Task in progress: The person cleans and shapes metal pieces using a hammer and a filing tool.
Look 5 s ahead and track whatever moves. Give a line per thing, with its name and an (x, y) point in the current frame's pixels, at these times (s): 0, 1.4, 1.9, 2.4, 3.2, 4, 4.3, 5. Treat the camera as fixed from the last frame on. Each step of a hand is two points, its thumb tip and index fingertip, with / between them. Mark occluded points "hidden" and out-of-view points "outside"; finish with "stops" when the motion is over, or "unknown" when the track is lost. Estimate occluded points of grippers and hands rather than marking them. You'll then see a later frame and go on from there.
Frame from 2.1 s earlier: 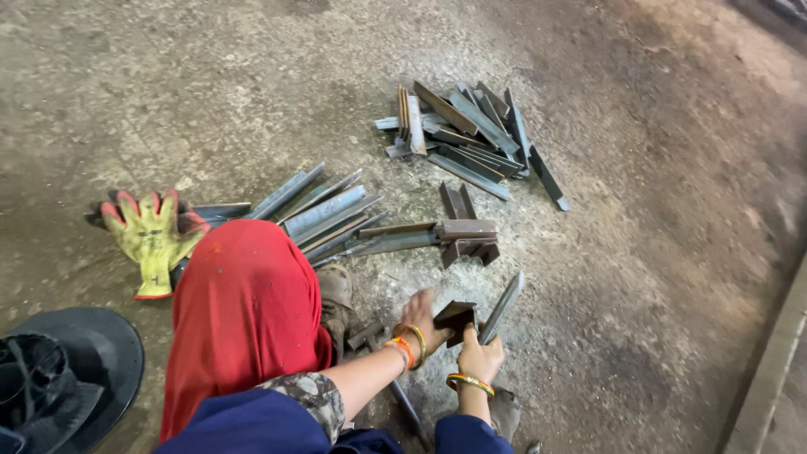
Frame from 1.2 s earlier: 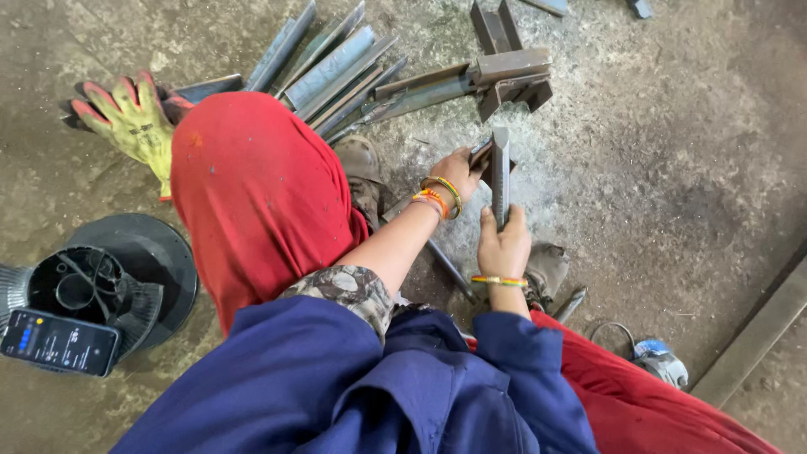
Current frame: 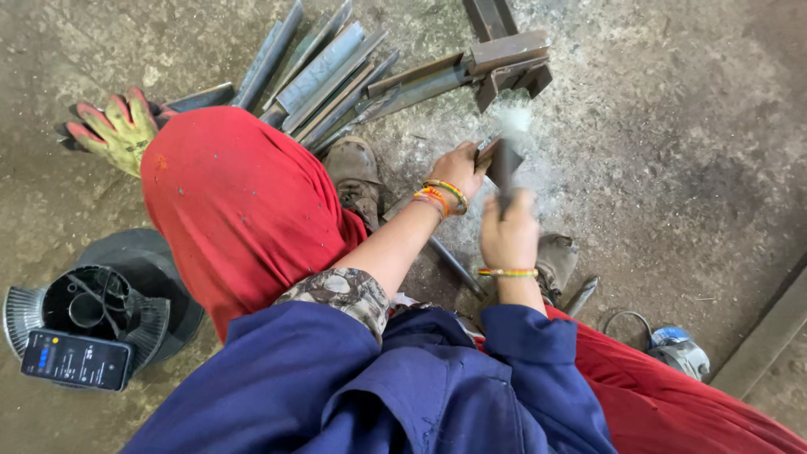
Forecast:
short rusty angle iron piece: (493, 159) (504, 161) (499, 162) (504, 170) (505, 182) (508, 190) (506, 192) (515, 187)
steel chisel with flat tip: (508, 170) (492, 181) (490, 193) (496, 192) (504, 202) (495, 211) (510, 205) (508, 209)
left hand: (487, 160)/(481, 148) (486, 157)/(485, 153) (476, 165)/(475, 158) (478, 175)/(476, 167) (486, 185)/(485, 179) (487, 193)/(481, 186) (490, 197)/(489, 187) (486, 187)/(500, 176)
right hand: (492, 194)/(510, 195) (482, 211)/(500, 210) (478, 220)/(497, 222) (478, 222)/(492, 225) (482, 228)/(482, 235) (478, 238)/(479, 248) (489, 226)/(488, 237) (485, 230)/(489, 239)

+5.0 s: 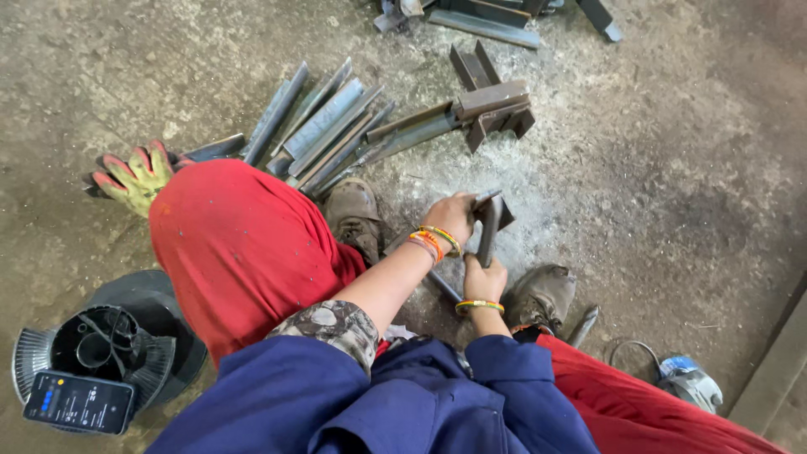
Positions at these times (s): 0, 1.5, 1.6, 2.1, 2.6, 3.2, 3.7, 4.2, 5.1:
steel chisel with flat tip: (489, 232) (494, 226) (489, 230) (485, 237) (483, 240) (504, 225) (500, 230) (497, 237) (487, 241)
right hand: (470, 253)/(475, 262) (477, 243)/(481, 253) (473, 246)/(477, 254) (471, 256)/(475, 262) (468, 259)/(473, 264) (482, 240)/(483, 251) (481, 242)/(482, 251) (479, 250)/(482, 258) (476, 252)/(481, 258)

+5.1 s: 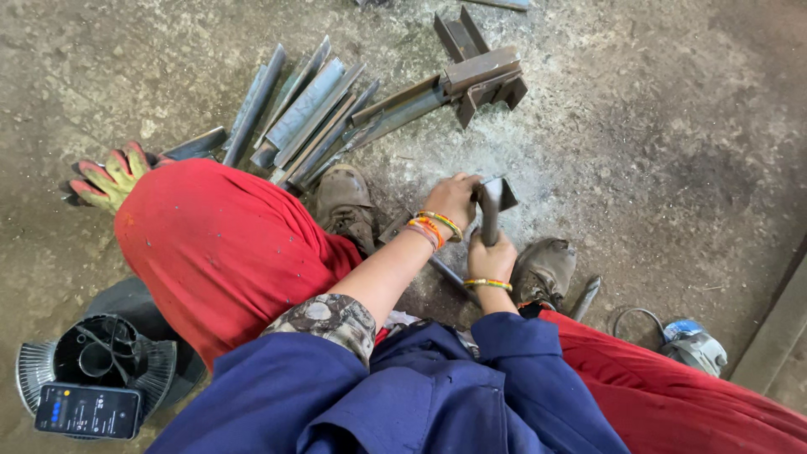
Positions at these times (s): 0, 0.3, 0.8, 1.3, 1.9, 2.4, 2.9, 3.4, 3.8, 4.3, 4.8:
short rusty angle iron piece: (501, 194) (491, 193) (502, 194) (496, 198) (503, 202) (503, 199) (503, 203) (502, 201) (502, 201) (515, 237) (509, 206)
steel chisel with flat tip: (488, 216) (498, 203) (495, 211) (484, 226) (489, 217) (489, 218) (489, 226) (489, 225) (489, 227) (488, 226) (482, 222)
left hand: (468, 197)/(483, 179) (468, 199)/(479, 181) (467, 204)/(480, 187) (473, 201)/(478, 182) (476, 207)/(485, 186) (473, 205)/(482, 195) (476, 207)/(486, 188) (472, 208)/(483, 189) (473, 211)/(479, 194) (477, 227)/(488, 221) (479, 215)/(477, 204)

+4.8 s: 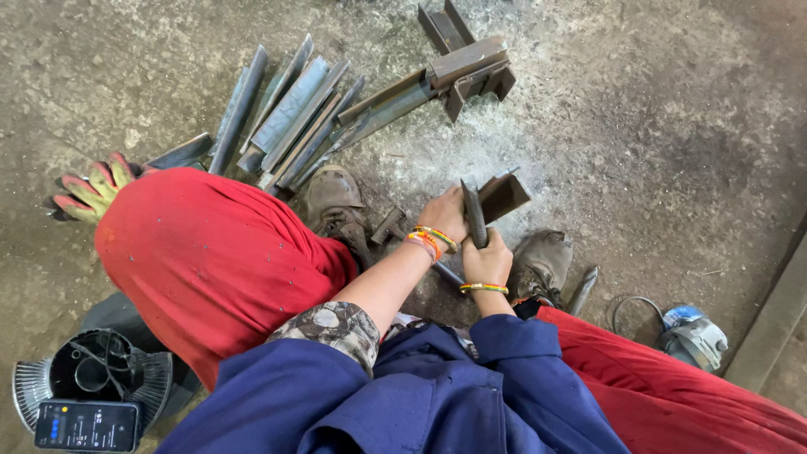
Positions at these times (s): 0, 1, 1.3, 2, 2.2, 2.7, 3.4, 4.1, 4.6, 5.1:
short rusty angle iron piece: (499, 198) (467, 194) (470, 193) (482, 197) (484, 194) (481, 194) (483, 203) (486, 198) (484, 187) (482, 191)
left hand: (470, 209)/(467, 198) (465, 205)/(456, 185) (456, 214)/(450, 206) (464, 217)/(462, 201) (464, 211)/(466, 194) (463, 212)/(466, 196) (464, 218)/(466, 202) (469, 214)/(470, 193) stops

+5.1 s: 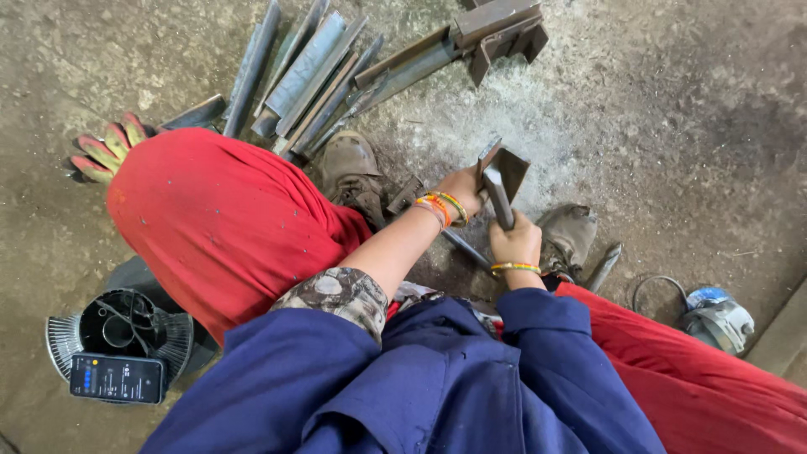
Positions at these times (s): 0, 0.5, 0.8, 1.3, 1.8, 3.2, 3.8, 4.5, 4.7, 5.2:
short rusty angle iron piece: (506, 170) (502, 161) (499, 160) (510, 167) (509, 170) (491, 161) (494, 151) (492, 142) (497, 146) (503, 166)
steel chisel with flat tip: (499, 201) (502, 196) (580, 152) (574, 164) (549, 173) (570, 156) (546, 160) (523, 144) (526, 145) (507, 161)
left hand: (486, 191)/(490, 170) (490, 185)/(485, 169) (485, 175)/(483, 159) (502, 174)/(501, 158) (491, 181)/(495, 159) (474, 163)/(475, 142) (488, 147)/(483, 127) (484, 130)/(489, 122) (494, 137)/(494, 134) (500, 162)/(508, 147)
right hand: (495, 217)/(502, 213) (499, 218)/(510, 217) (536, 182)/(545, 182) (527, 182)/(537, 181) (512, 189)/(523, 191) (529, 181)/(534, 190) (511, 180)/(521, 178) (502, 173)/(514, 184) (496, 165)/(510, 168) (487, 185)/(502, 189)

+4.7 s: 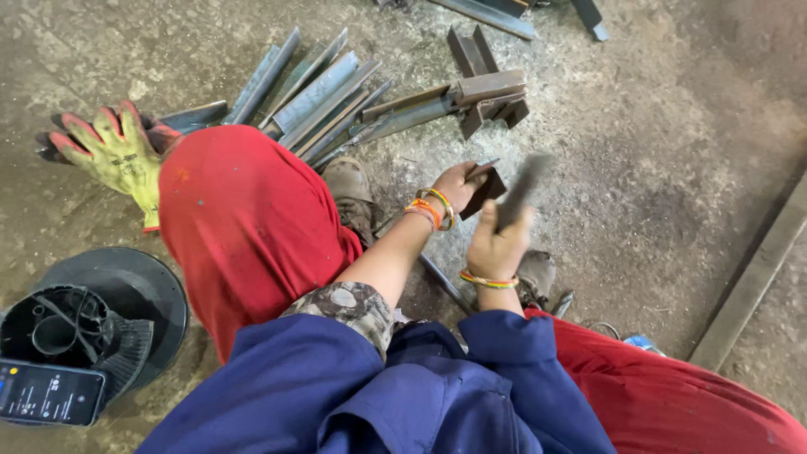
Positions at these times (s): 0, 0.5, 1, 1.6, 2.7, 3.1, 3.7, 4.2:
short rusty angle iron piece: (482, 188) (485, 208) (467, 202) (471, 204) (473, 203) (466, 202) (478, 206) (484, 212)
steel chisel with flat tip: (520, 194) (497, 205) (484, 216) (512, 210) (509, 214) (525, 221) (491, 220) (475, 224)
left hand: (482, 179)/(481, 176) (484, 204)/(493, 191) (462, 197)/(472, 184) (469, 195)/(479, 176) (470, 201)/(466, 195) (458, 195)/(464, 176) (471, 208)/(485, 191) (460, 213)/(475, 201)
right hand: (490, 206)/(500, 212) (475, 223)/(487, 229) (464, 233)/(469, 243) (481, 234)/(478, 243) (481, 232)/(487, 231) (489, 233)/(490, 234) (469, 233)/(473, 236) (458, 248)/(460, 249)

